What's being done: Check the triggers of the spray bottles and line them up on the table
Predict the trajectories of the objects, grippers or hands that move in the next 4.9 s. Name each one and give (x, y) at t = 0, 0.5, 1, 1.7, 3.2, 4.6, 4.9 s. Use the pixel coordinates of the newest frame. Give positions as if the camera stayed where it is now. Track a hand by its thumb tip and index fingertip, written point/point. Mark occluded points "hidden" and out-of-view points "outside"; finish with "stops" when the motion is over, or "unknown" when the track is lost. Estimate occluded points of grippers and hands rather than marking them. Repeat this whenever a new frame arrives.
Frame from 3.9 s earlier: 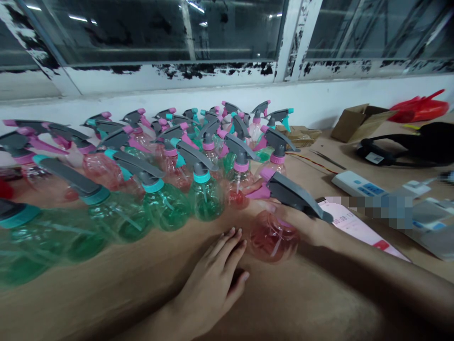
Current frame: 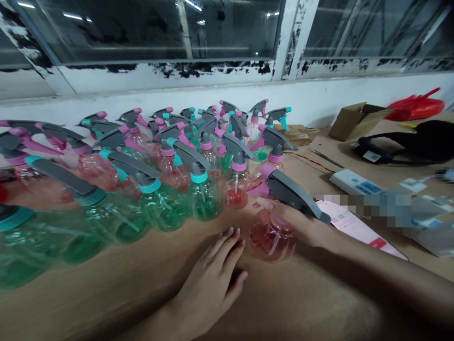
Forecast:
pink spray bottle: (275, 224) (275, 226) (276, 229) (282, 228) (302, 173) stops
left hand: (243, 270)/(245, 244) (243, 271)/(246, 245) (243, 270)/(245, 244) (244, 266)/(247, 243) (255, 253)/(265, 236) unknown

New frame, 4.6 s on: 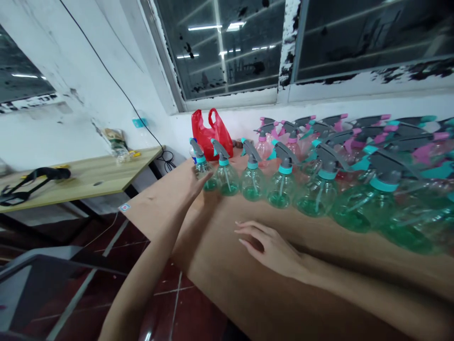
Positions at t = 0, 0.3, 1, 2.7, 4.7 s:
green spray bottle: hidden hidden (344, 252) outside outside
right hand: (248, 244)/(236, 237) (248, 237)/(239, 226) (338, 253)/(339, 200) outside outside

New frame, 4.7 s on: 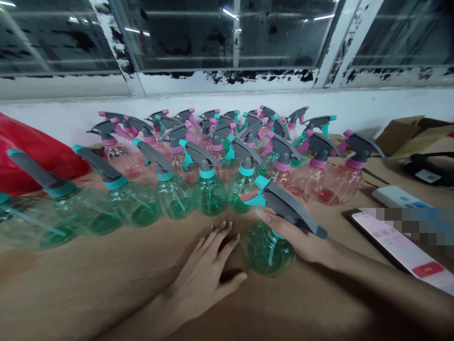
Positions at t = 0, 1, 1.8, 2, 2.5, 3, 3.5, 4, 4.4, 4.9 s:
right hand: (259, 213)/(247, 201) (260, 214)/(252, 207) (258, 215)/(247, 200) (258, 215)/(247, 200) (252, 218)/(254, 210) (252, 214)/(245, 192) (253, 214)/(248, 195) (254, 210)/(257, 203) (250, 214)/(251, 195) (252, 215)/(250, 198)

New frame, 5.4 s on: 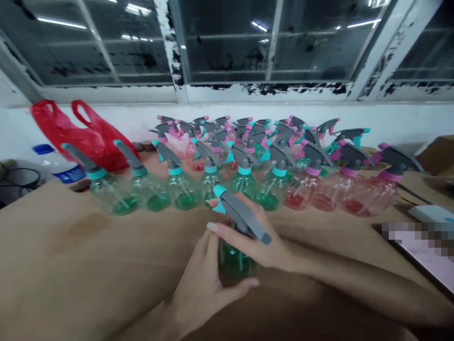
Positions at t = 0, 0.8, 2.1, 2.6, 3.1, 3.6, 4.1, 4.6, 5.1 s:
green spray bottle: (238, 244) (58, 229) (75, 193) stops
green spray bottle: (109, 189) (109, 189) (115, 250) (235, 257) (282, 235) (282, 229) (285, 230) stops
left hand: (250, 274)/(232, 225) (59, 238)/(44, 222) (72, 267)/(78, 241) (245, 295)/(230, 240) (302, 272)/(279, 213) (269, 263)/(261, 216) (262, 257)/(259, 222) stops
right hand: (211, 231)/(212, 205) (46, 200)/(59, 187) (78, 230)/(70, 201) (228, 277)/(225, 210) (277, 217)/(264, 195) (281, 209)/(262, 197) (280, 212)/(263, 197) (276, 203)/(266, 199) (276, 203)/(266, 191)

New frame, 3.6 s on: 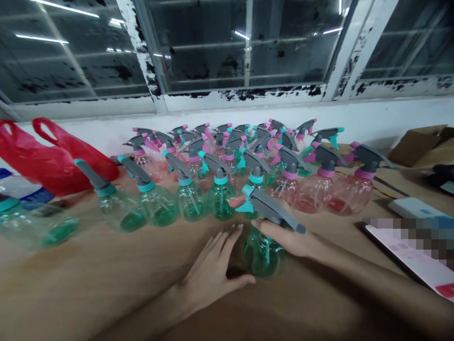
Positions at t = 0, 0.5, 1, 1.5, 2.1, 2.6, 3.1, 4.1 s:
left hand: (253, 280)/(244, 228) (246, 273)/(242, 235) (248, 274)/(243, 238) (247, 274)/(243, 237) (248, 276)/(244, 241) stops
right hand: (257, 223)/(237, 210) (255, 227)/(236, 212) (248, 218)/(240, 213) stops

